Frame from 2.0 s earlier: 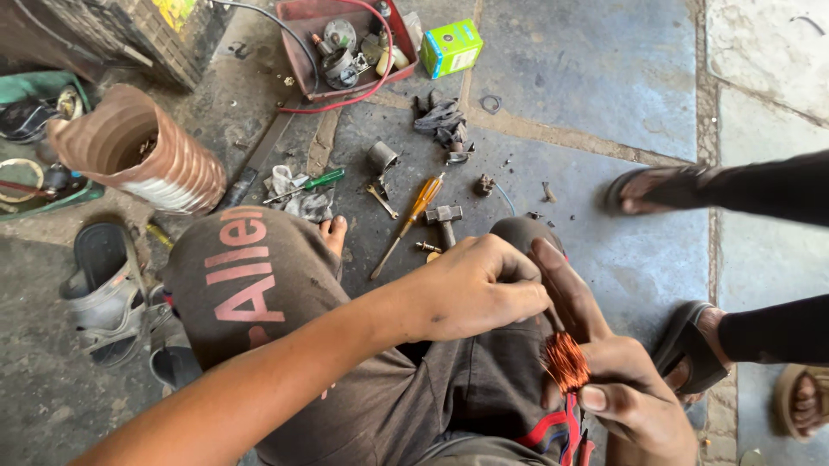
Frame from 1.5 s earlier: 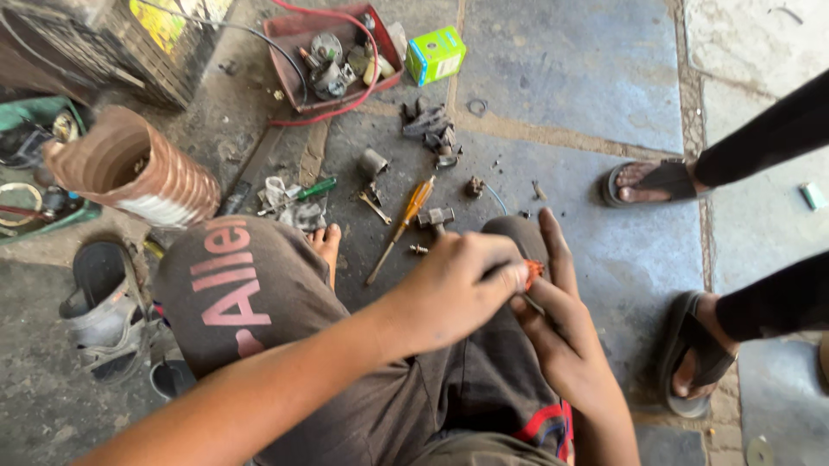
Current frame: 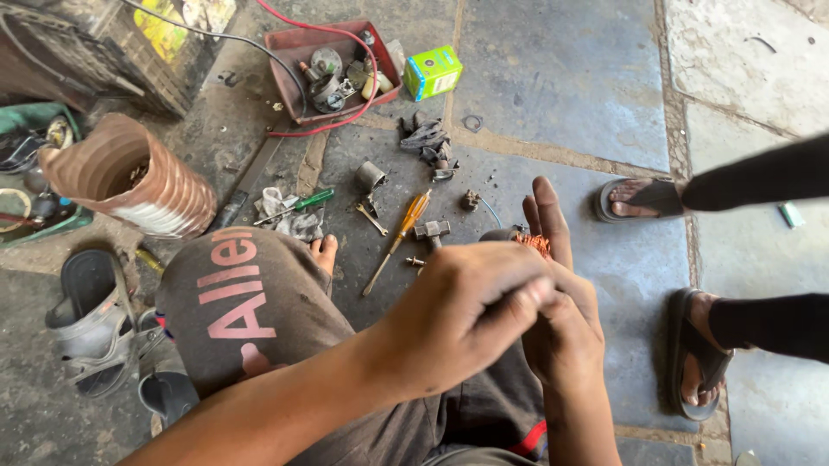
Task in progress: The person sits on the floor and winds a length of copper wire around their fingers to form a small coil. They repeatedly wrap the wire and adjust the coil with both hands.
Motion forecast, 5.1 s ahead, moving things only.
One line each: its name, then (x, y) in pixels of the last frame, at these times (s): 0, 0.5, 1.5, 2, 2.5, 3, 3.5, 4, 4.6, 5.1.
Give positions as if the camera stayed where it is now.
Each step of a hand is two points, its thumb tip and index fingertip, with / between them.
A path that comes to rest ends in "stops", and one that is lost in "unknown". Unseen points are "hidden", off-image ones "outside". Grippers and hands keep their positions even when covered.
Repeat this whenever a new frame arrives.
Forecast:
copper wire coil: (532, 247) (530, 298) (549, 291) (595, 336) (490, 369) (518, 359) (550, 347) (572, 375) (507, 414) (544, 332)
left hand: (541, 296)/(534, 299) (514, 250)/(529, 262) (548, 374)/(528, 368) (541, 328)/(511, 330) (550, 287)/(522, 285) (545, 344)/(525, 344) (548, 400)/(550, 387) (522, 416)/(529, 421) (504, 366)/(476, 356) (537, 360)/(532, 348)
right hand: (544, 284)/(498, 256) (538, 334)/(505, 319) (567, 323)/(509, 295) (621, 371)/(561, 357) (501, 395)/(475, 363) (525, 372)/(497, 353) (554, 379)/(506, 344) (603, 419)/(546, 406) (511, 453)/(483, 427) (527, 361)/(518, 325)

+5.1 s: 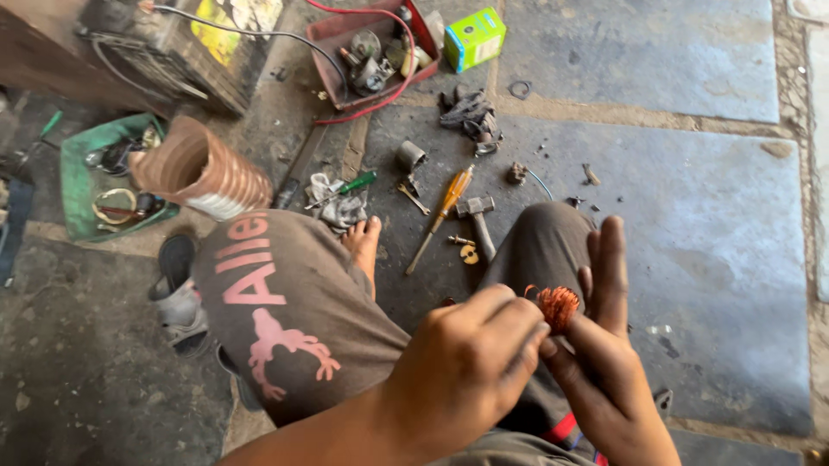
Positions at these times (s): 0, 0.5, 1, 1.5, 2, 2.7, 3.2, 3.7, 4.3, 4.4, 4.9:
copper wire coil: (557, 308) hidden hidden hidden hidden (583, 41) (549, 140) (508, 111) (548, 45) (553, 45) (562, 93)
left hand: (542, 337)/(536, 324) (550, 353)/(540, 320) (540, 159)/(563, 89) unknown
right hand: (543, 339)/(533, 301) (525, 404)/(499, 375) (596, 200)/(586, 189) (566, 150)/(562, 149) (522, 100)/(527, 102) (565, 87)/(552, 32) (590, 139)/(533, 144) (499, 135)/(497, 116) (531, 103)/(528, 35) (546, 106)/(533, 38) (594, 121)/(554, 93)

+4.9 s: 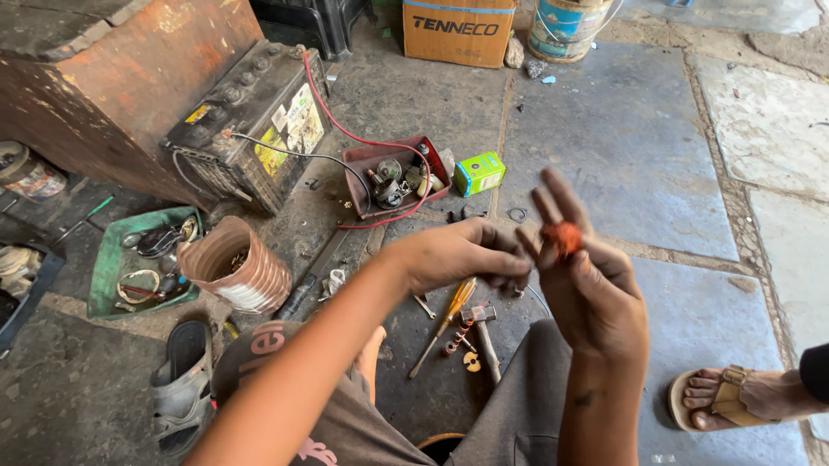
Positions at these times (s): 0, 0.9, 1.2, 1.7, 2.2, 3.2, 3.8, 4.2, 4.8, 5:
copper wire coil: (561, 239) (501, 241) (541, 222) (536, 213) (545, 215) (557, 225) (520, 274) (527, 269) (532, 254) (537, 256)
left hand: (525, 266)/(527, 280) (491, 217)/(479, 228) (533, 226)/(523, 229) (526, 222)/(518, 231) (529, 229)/(527, 242) (541, 244)/(534, 250) (509, 242)/(514, 263) (510, 251)/(503, 249) (510, 239)/(495, 251) (511, 241)/(500, 251)
right hand: (587, 265)/(557, 242) (505, 255)/(495, 233) (517, 232)/(515, 210) (524, 236)/(518, 209) (554, 238)/(529, 200) (563, 238)/(540, 222) (554, 277)/(510, 260) (558, 276)/(514, 264) (562, 267)/(524, 253) (570, 267)/(526, 253)

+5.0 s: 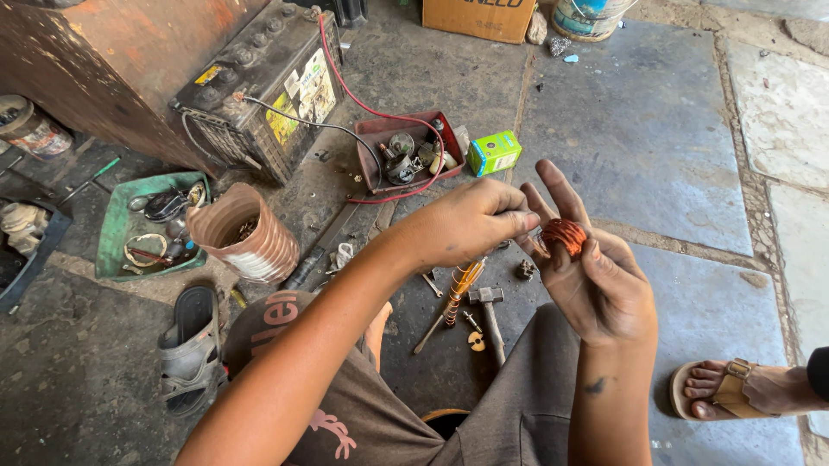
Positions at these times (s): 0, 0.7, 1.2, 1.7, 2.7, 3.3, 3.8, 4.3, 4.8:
copper wire coil: (563, 238) (527, 234) (577, 209) (631, 245) (551, 271) (593, 227) (619, 255) (560, 281) (580, 213)
left hand: (536, 222)/(522, 231) (533, 213)/(513, 215) (562, 215)/(563, 200) (598, 293)/(592, 266) (550, 247)/(527, 257) (577, 265)/(571, 257) (582, 293)/(577, 311) (533, 250)/(521, 264) (559, 233)/(545, 240)
right hand: (602, 252)/(555, 234) (522, 259)/(515, 240) (583, 241)/(548, 190) (652, 270)/(597, 220) (553, 299)/(548, 285) (608, 257)/(570, 226) (647, 275)/(600, 254) (585, 309)/(557, 285) (562, 231)/(556, 206)

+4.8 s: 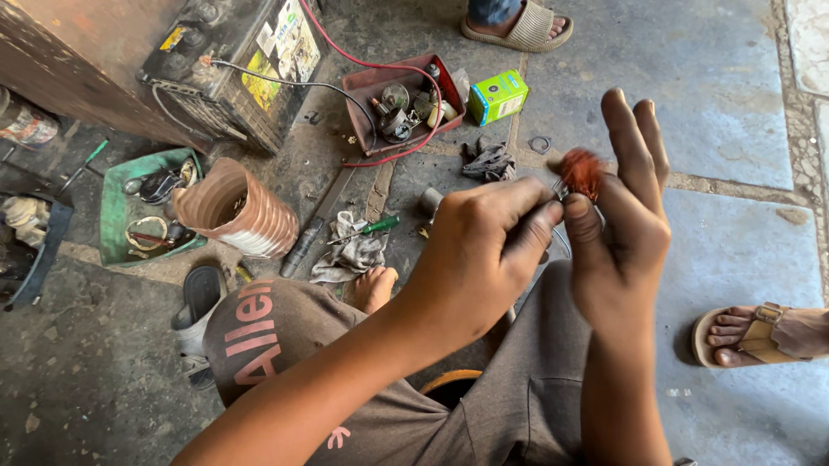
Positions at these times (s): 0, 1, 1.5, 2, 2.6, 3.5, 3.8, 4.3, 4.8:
copper wire coil: (583, 173) (622, 208) (601, 247) (636, 199) (582, 259) (608, 206) (646, 212) (604, 245) (562, 192)
left hand: (556, 201)/(542, 209) (563, 223)/(558, 243) (550, 204)/(553, 228) (593, 252)/(572, 248) (569, 203)/(562, 228) (584, 228)/(555, 237) (602, 282)/(587, 271) (543, 204)/(546, 231) (547, 208)/(531, 216)
right hand: (562, 196)/(556, 164) (645, 240)/(597, 227) (655, 280)/(608, 258) (671, 232)/(612, 215) (583, 298)/(561, 265) (600, 242)/(574, 205) (648, 233)/(600, 211) (655, 275)/(603, 238) (544, 240)/(529, 208)

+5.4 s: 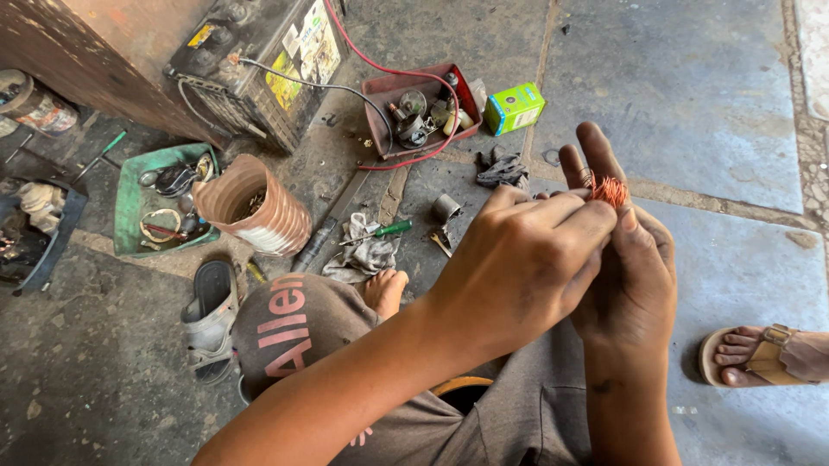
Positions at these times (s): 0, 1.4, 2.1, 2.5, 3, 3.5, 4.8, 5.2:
copper wire coil: (607, 194) (578, 261) (619, 226) (587, 246) (630, 218) (592, 228) (561, 169) (558, 173)
left hand: (607, 248)/(603, 227) (575, 215)/(558, 214) (597, 217)/(576, 213) (572, 176)/(553, 181) (566, 263)/(554, 241) (556, 181)/(534, 184) (556, 186)/(564, 159) (553, 188)/(561, 166)
right hand: (632, 219)/(578, 188) (589, 305)/(568, 275) (652, 256)/(616, 238) (616, 283)/(590, 258) (660, 254)/(612, 235) (623, 261)/(592, 240) (543, 200)/(546, 175) (538, 198)/(546, 181)

